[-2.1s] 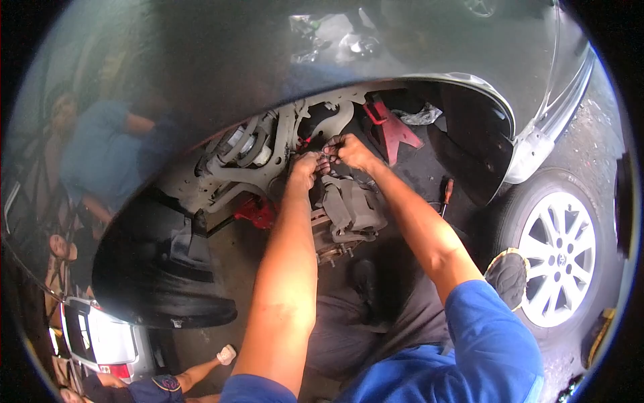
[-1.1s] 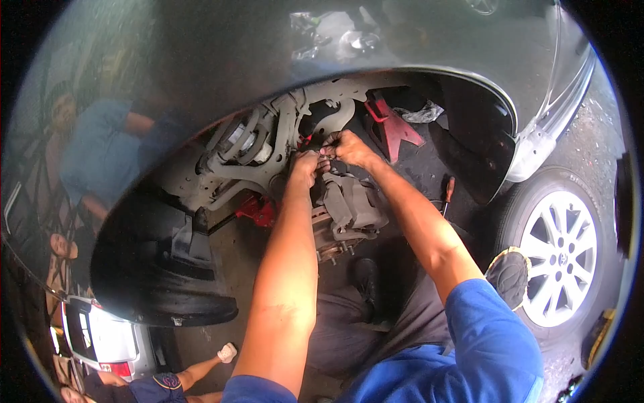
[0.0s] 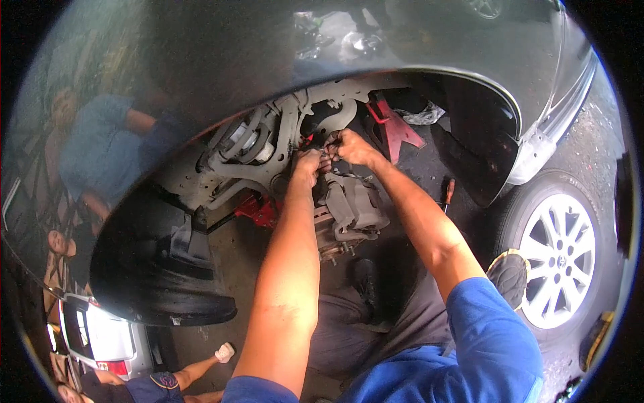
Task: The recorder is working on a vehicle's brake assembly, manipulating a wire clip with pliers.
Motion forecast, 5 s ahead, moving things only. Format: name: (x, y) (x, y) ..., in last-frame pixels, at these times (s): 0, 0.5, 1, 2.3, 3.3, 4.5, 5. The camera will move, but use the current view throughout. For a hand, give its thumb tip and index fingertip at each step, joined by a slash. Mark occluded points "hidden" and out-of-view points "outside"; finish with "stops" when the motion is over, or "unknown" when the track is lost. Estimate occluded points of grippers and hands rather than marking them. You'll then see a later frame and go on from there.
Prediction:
left hand: (318, 149)/(324, 152) (319, 147)/(326, 150) (317, 147)/(324, 150) (317, 148)/(324, 150) (316, 144)/(322, 145) (315, 149)/(312, 144) (321, 151)/(316, 145)

